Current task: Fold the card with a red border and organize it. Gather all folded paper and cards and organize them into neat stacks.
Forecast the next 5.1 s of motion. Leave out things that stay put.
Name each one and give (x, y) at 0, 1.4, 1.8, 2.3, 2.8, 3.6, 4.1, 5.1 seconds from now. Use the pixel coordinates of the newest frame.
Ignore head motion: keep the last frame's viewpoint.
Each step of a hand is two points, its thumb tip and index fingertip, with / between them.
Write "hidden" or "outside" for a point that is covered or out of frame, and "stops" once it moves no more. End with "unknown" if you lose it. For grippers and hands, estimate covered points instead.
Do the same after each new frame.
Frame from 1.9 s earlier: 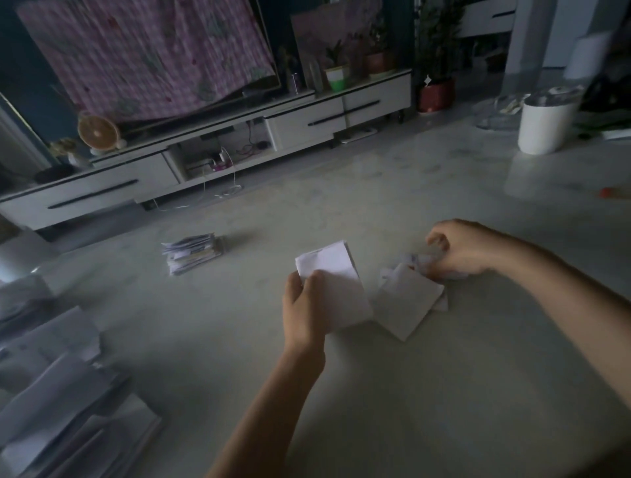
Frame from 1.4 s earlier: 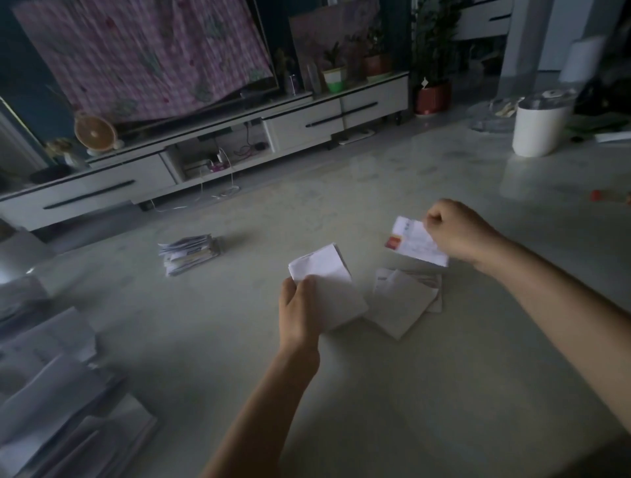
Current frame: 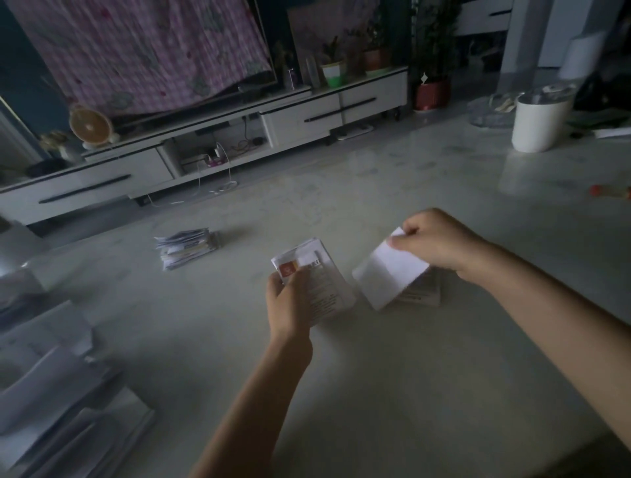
small stack of folded white papers: (315, 282) (318, 280) (321, 280) (317, 259) (323, 267) (346, 304) (349, 301) (355, 303)
plain folded white paper: (389, 269) (318, 278) hidden hidden hidden hidden hidden hidden
folded white printed slip: (419, 289) (380, 241) (321, 277) (315, 258) (322, 267) hidden hidden hidden
left hand: (304, 267)/(305, 261) (312, 269)/(306, 262) (295, 255)/(320, 254) (321, 266)/(311, 255) (328, 271)/(322, 260) (338, 296)/(338, 282) (331, 289)/(336, 273) (343, 297)/(321, 282)
right hand: (386, 241)/(411, 241) (380, 238)/(390, 244) (328, 273)/(342, 271) (320, 263)/(325, 262) (335, 265)/(336, 263) (353, 282)/(348, 265) (354, 288)/(349, 256) (360, 300)/(354, 278)

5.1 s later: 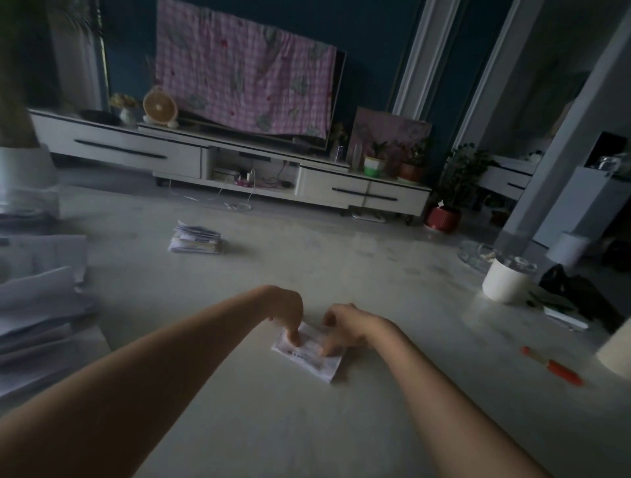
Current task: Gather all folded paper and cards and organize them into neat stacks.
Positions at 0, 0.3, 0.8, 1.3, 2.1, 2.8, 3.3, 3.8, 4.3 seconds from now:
small stack of folded white papers: (311, 351) (310, 318) (297, 318) (246, 285) (237, 246) (242, 245) stops
bundle of folded white leaflets: (47, 363) (47, 363) (47, 363) (47, 363) (47, 363) (47, 363) (47, 363) (54, 351) outside
left hand: (305, 340)/(292, 321) (292, 313)/(290, 292) (282, 321)/(284, 311) (228, 277)/(236, 270) (223, 265)/(226, 254) (200, 250)/(202, 234) (13, 363)/(5, 314) (28, 363)/(39, 359) outside
right hand: (318, 349)/(320, 329) (320, 316)/(326, 308) (305, 325)/(305, 316) (262, 290)/(263, 287) (246, 251)/(263, 255) (212, 267)/(205, 275) (121, 334)/(109, 330) (99, 375)/(95, 380) outside

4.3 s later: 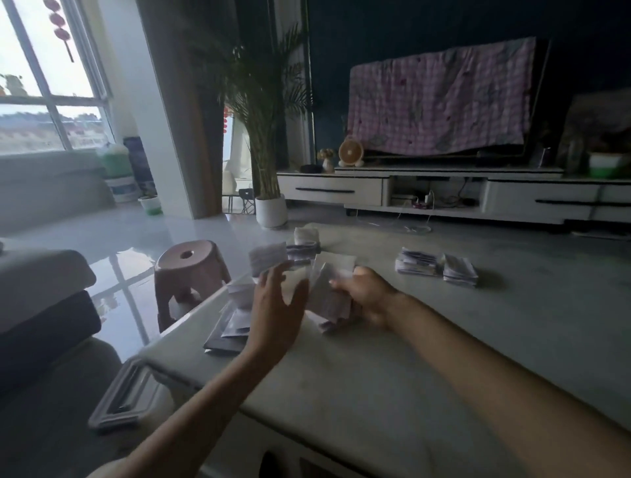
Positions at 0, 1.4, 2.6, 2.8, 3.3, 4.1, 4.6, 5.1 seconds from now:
bundle of folded white leaflets: (330, 288) (275, 290) (309, 305) (307, 300) (314, 303) (302, 309) (302, 314) (303, 307)
bundle of half-open white papers: hidden (321, 308) (323, 284) hidden hidden hidden hidden hidden
small folded white slip: hidden hidden hidden hidden hidden (333, 307) (331, 297) (312, 289)
left hand: (301, 275)/(301, 268) (277, 284)/(277, 287) (299, 299)/(305, 299) (296, 295)/(286, 286) (303, 286)/(317, 289) (302, 308)/(309, 300) (302, 312)/(305, 304) (304, 308)/(303, 300)
right hand: (329, 283)/(321, 280) (318, 301)/(316, 289) (315, 295)/(317, 293) (316, 280)/(308, 291) (319, 319)/(310, 294) (341, 322)/(344, 322) (336, 307)/(337, 308) (317, 289)/(317, 296)

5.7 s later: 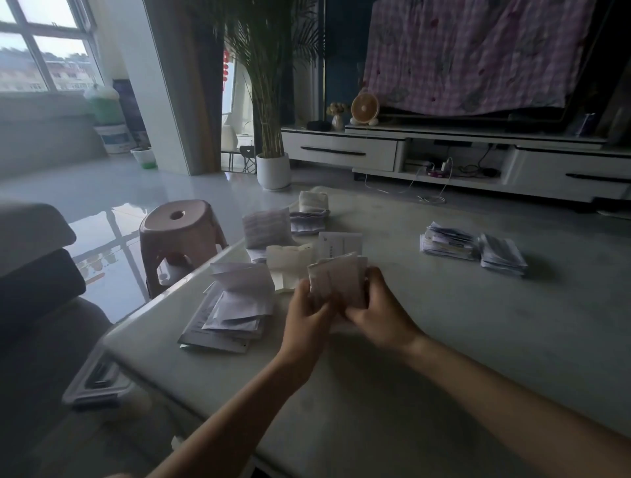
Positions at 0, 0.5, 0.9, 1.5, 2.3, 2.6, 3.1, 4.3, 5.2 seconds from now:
bundle of folded white leaflets: (337, 286) (335, 296) (338, 302) (349, 288) (371, 283) (373, 286) (387, 285) (440, 285) (456, 275)
white leaflet with printed heading: (340, 244) (340, 244) (333, 249) (384, 229) (377, 277) hidden hidden hidden hidden
left hand: (337, 302)/(336, 279) (335, 301)/(339, 290) (342, 304)/(353, 297) (349, 291)/(354, 280) (378, 294)/(377, 275) (383, 299)/(372, 282) (384, 299)/(385, 295) (441, 271)/(442, 258) (442, 241)/(442, 242)
right hand: (337, 305)/(344, 269) (372, 272)/(367, 262) (342, 255)/(358, 250) (409, 253)/(393, 232) (387, 290)/(393, 264) (378, 298)/(374, 279) (402, 291)/(411, 286) (447, 277)/(444, 258) (481, 229)/(464, 229)

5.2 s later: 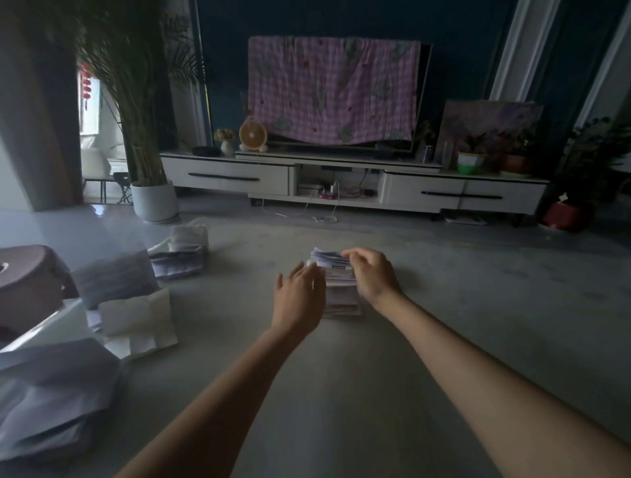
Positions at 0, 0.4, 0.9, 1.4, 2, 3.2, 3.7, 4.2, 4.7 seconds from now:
cream folded paper: (136, 323) (136, 323) (136, 323) (137, 294) outside (17, 312) (17, 306) outside outside
greyish folded sheet with dense print: (114, 278) (114, 278) (114, 278) (114, 278) (114, 278) (173, 331) (145, 275) outside outside
loose pile of folded white sheets: (54, 392) (54, 392) (54, 392) (54, 392) (54, 392) (54, 392) (54, 392) (54, 392) (44, 428)
left hand: (319, 268)/(321, 268) (262, 286)/(263, 260) outside (25, 300)/(41, 276) outside (18, 309)/(31, 298) (12, 297)/(33, 298) outside outside
right hand: (352, 252)/(339, 253) (269, 276)/(257, 277) (176, 314)/(164, 307) (162, 277)/(156, 275) (36, 262)/(17, 252) (149, 321)/(168, 321) (148, 261)/(149, 258) (47, 270)/(39, 283) (34, 425)/(55, 370)

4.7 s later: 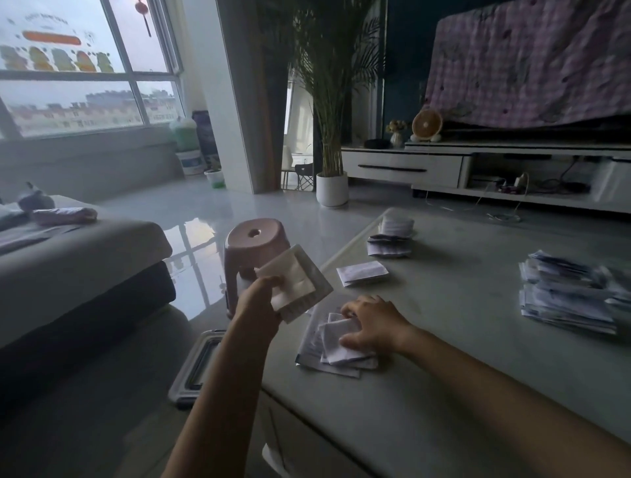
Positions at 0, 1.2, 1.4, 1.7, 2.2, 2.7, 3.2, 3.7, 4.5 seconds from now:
cream folded paper: (287, 279) (337, 273) (340, 276) (333, 276) hidden hidden hidden hidden hidden
greyish folded sheet with dense print: (308, 286) (352, 305) (356, 309) (353, 310) (347, 320) (376, 277) (389, 262) (371, 268) hidden
loose pile of folded white sheets: (345, 340) (369, 268) (376, 268) (378, 262) (339, 282) (341, 276) (325, 272) (352, 276) (348, 271)
left hand: (287, 282)/(281, 269) (335, 269)/(317, 263) (339, 276)/(340, 268) (330, 275)/(336, 268) (313, 262)/(339, 266) (340, 269)/(345, 258) (324, 267)/(327, 259) (348, 269)/(333, 259) (342, 265)/(337, 258)
right hand: (336, 337)/(338, 306) (362, 251)/(357, 254) (363, 252)/(364, 252) (391, 245)/(390, 245) (348, 264)/(356, 262) (366, 254)/(370, 256) (406, 236)/(411, 238) (386, 238)/(376, 248) (418, 219)/(422, 226)

